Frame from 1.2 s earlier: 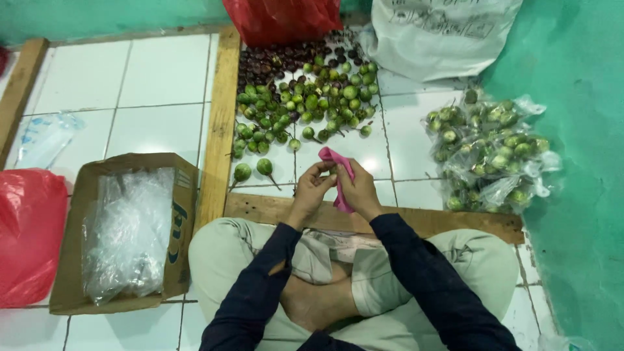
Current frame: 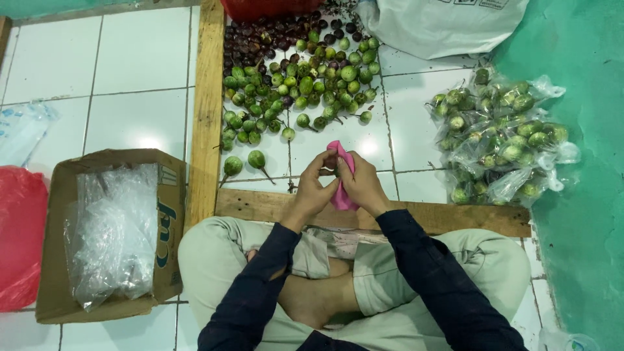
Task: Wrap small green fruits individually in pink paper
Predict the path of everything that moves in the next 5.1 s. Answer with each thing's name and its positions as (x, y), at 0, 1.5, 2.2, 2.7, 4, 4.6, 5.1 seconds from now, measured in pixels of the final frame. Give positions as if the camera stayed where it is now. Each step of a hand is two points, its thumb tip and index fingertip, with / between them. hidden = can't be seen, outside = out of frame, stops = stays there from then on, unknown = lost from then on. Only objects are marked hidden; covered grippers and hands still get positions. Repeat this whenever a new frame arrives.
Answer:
pink cloth: (343, 174) (348, 174) (349, 172) (353, 168) (368, 156) (347, 167) (371, 145)
left hand: (342, 179)/(338, 150) (347, 180)/(344, 168) (342, 170)/(332, 163) (346, 172)/(344, 159) (339, 165)/(347, 170) (348, 177)/(345, 162) (349, 172)/(336, 161)
right hand: (337, 158)/(337, 162) (340, 165)/(342, 159) (350, 162)/(347, 163) (344, 158)/(349, 153) (359, 147)/(363, 146) (344, 163)/(347, 158) (368, 137)/(370, 139)

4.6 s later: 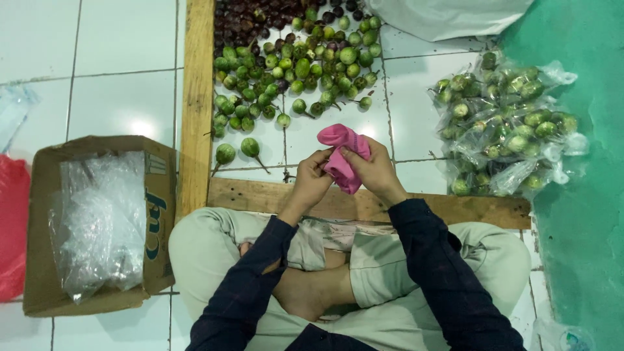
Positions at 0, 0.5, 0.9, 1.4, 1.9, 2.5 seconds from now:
pink cloth: (343, 157) (368, 134) (344, 158) (351, 151) (349, 157) (336, 165)
left hand: (344, 167)/(341, 151) (345, 162)/(331, 150) (340, 175)/(338, 158) (331, 153)/(340, 153) (335, 152)/(340, 161) (334, 161)/(340, 154)
right hand: (339, 152)/(342, 147) (365, 125)/(367, 127) (337, 156)/(343, 152) (345, 142)/(348, 142) (339, 154)/(347, 151) (331, 158)/(337, 163)

